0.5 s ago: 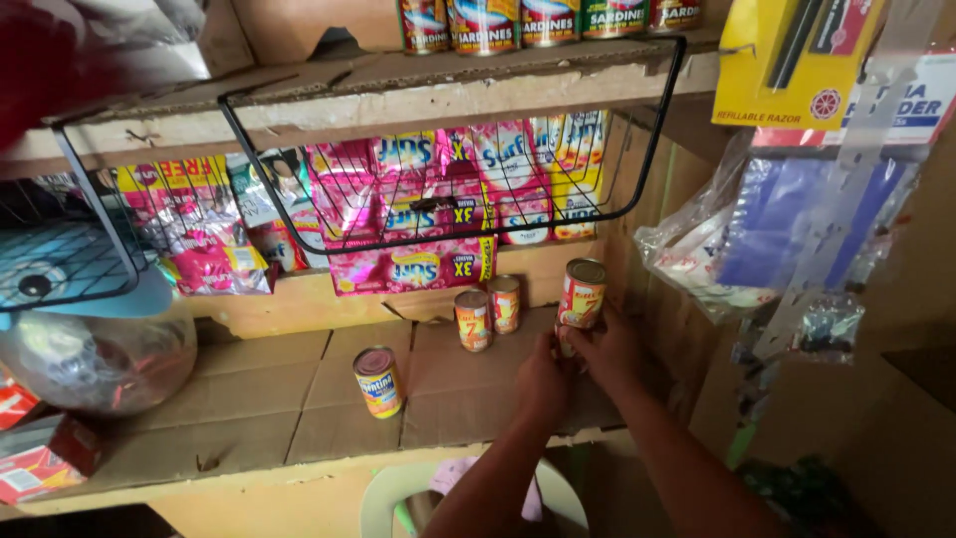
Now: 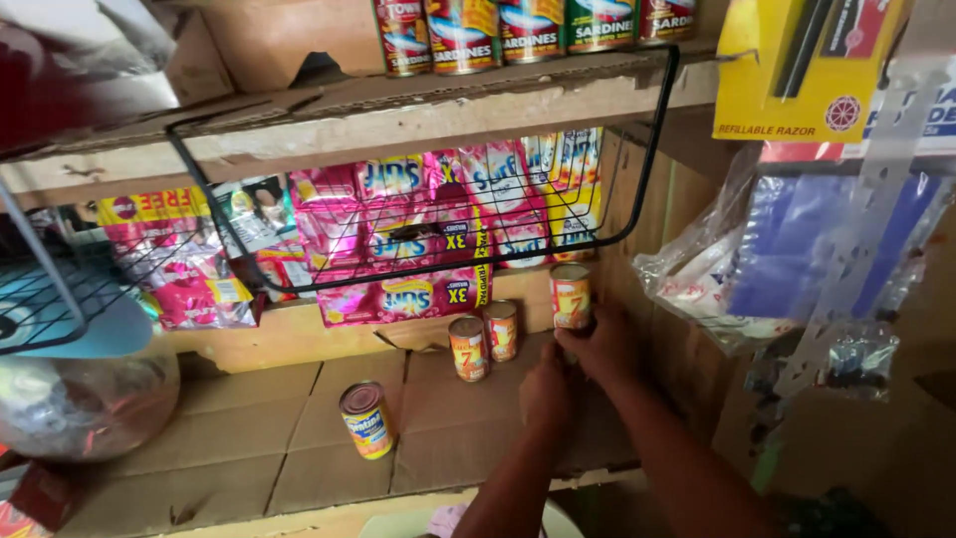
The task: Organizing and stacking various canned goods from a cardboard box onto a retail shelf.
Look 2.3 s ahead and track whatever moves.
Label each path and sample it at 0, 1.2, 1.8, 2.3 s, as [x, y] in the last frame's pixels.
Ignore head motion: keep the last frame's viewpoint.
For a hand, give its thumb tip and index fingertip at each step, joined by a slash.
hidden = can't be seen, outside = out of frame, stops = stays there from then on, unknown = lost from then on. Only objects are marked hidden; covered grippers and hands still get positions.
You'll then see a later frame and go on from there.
red and yellow Lucky 7 can: [571, 296] [598, 324] [573, 339] [549, 346]
red and yellow Lucky 7 can: [569, 348] [569, 321] [577, 311] [577, 311]
left hand: [580, 367]/[559, 353] [570, 350]/[551, 330] [549, 366]/[539, 349] [556, 358]/[513, 330]
right hand: [558, 332]/[583, 309] [574, 350]/[597, 345] [592, 372]/[601, 361] [568, 385]/[572, 335]

